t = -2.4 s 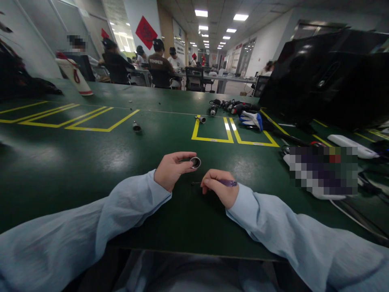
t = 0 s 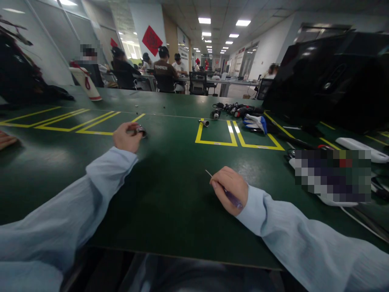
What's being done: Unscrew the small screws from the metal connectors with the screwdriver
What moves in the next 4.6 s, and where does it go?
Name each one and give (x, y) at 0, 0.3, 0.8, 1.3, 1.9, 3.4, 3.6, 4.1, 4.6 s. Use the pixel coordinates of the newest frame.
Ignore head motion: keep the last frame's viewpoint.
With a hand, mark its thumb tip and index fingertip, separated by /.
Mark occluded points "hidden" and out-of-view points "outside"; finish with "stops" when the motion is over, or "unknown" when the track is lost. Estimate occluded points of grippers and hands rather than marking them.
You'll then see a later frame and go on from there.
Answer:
purple-handled screwdriver: (226, 191) (222, 188) (216, 188) (211, 196) (217, 197) (240, 172) (243, 176) (237, 171) (237, 172)
round metal connector: (136, 130) (135, 131) (134, 133) (133, 132) (126, 142) (212, 174) (211, 171) stops
right hand: (215, 185)/(212, 189) (213, 183)/(209, 187) (206, 191)/(203, 181) (206, 197)/(201, 187) (210, 199)/(204, 192) (227, 171)/(226, 173) (226, 173)/(225, 176) (227, 169)/(226, 171) (225, 170)/(225, 172)

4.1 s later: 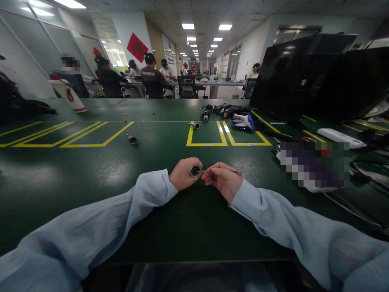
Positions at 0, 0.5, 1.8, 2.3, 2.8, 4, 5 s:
purple-handled screwdriver: (222, 171) (223, 172) (219, 186) (224, 172) stops
right hand: (213, 170)/(212, 173) (211, 172)/(211, 174) (207, 181)/(205, 186) (211, 170)/(211, 175) stops

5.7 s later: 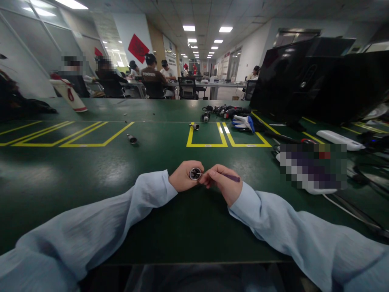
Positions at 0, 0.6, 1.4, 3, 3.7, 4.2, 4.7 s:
purple-handled screwdriver: (224, 176) (225, 178) (209, 169) (211, 138) (213, 139) (214, 140) (215, 142)
round metal connector: (194, 174) (193, 173) (191, 165) (206, 138) stops
left hand: (205, 179)/(200, 180) (208, 181)/(199, 180) (207, 170)/(201, 143) (203, 151)/(206, 152) (207, 145)/(208, 145) (202, 143)/(207, 141) (202, 144)/(206, 143)
right hand: (208, 171)/(208, 179) (210, 175)/(207, 181) (199, 172)/(197, 165) (205, 139)/(203, 136) stops

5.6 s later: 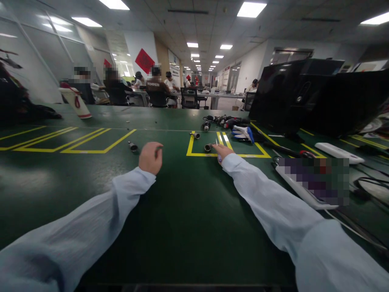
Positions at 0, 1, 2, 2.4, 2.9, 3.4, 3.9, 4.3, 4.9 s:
purple-handled screwdriver: (219, 154) (220, 200) (228, 199) (229, 208) (226, 199) (228, 200) (230, 202) (227, 198) (225, 198)
round metal connector: (133, 148) (162, 169) (195, 198) (194, 196) (192, 196) (194, 196) (196, 203) (195, 199) (193, 196)
left hand: (160, 151)/(163, 147) (169, 174)/(165, 170) (206, 201)/(201, 202) (205, 198)/(199, 200) (202, 197)/(198, 200) (206, 202)/(200, 202) (207, 209)/(201, 208) (206, 204)/(200, 204) (203, 200)/(199, 201)
right hand: (217, 159)/(210, 147) (210, 204)/(199, 197) (216, 197)/(209, 205) (214, 202)/(207, 212) (216, 195)/(210, 202) (217, 195)/(211, 203) (216, 197)/(209, 210) (216, 193)/(209, 203) (214, 192)/(208, 201)

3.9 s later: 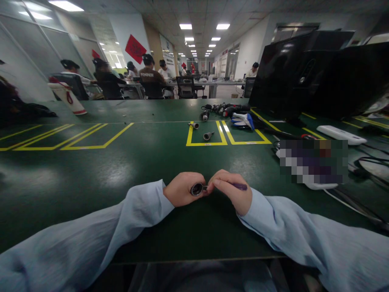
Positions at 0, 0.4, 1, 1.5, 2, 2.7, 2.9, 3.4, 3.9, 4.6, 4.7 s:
purple-handled screwdriver: (229, 186) (226, 182) (224, 183) (224, 184) (226, 185) (224, 184) (223, 182) (224, 183) (220, 170) (214, 152) (211, 151)
round metal connector: (196, 189) (195, 185) (193, 183) (193, 185) (194, 184) (193, 185) (192, 184) (192, 182) (194, 181) (189, 161) (188, 158)
left hand: (207, 194)/(201, 193) (206, 189)/(200, 190) (202, 186)/(198, 187) (204, 189)/(199, 189) (204, 187)/(199, 188) (204, 188)/(199, 189) (203, 187)/(199, 188) (204, 187)/(198, 187) (204, 184)/(200, 185) (198, 166)/(195, 169) (198, 164)/(193, 166)
right hand: (214, 182)/(208, 194) (214, 178)/(208, 188) (213, 177)/(207, 186) (212, 179)/(206, 189) (212, 180)/(206, 189) (210, 180)/(205, 188) (212, 177)/(206, 186) (212, 178)/(205, 186) (204, 167)/(205, 183) (202, 148)/(198, 161) (202, 146)/(198, 157)

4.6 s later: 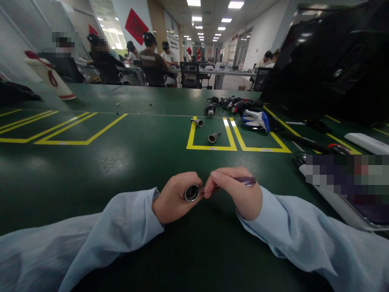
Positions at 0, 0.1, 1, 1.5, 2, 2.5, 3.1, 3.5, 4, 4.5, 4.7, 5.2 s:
purple-handled screwdriver: (232, 182) (227, 177) (221, 163) (218, 172) (211, 164) (223, 156) (227, 150) (207, 175) (220, 145) (221, 160) (202, 191) (197, 197)
round metal connector: (191, 192) (189, 186) (185, 174) (181, 159) (195, 159) (211, 143) (222, 140) (219, 138) (219, 138) (216, 152) (190, 178) (182, 186)
left hand: (204, 192)/(199, 196) (203, 188)/(196, 192) (201, 180)/(196, 185) (190, 172)/(191, 165) (195, 166)/(205, 160) (204, 160)/(210, 139) (202, 159)/(206, 142) (204, 200)/(213, 188) (204, 242)/(222, 206) (192, 223)/(209, 207) (181, 203)/(191, 187) (182, 201)/(191, 190)
right hand: (212, 173)/(206, 195) (211, 167)/(205, 185) (205, 156)/(202, 174) (207, 177)/(198, 172) (200, 168)/(203, 162) (215, 152)/(216, 154) (227, 146)/(219, 144) (198, 172)/(196, 167) (212, 146)/(212, 144) (212, 160)/(218, 159) (193, 187)/(197, 189) (189, 197)/(193, 200)

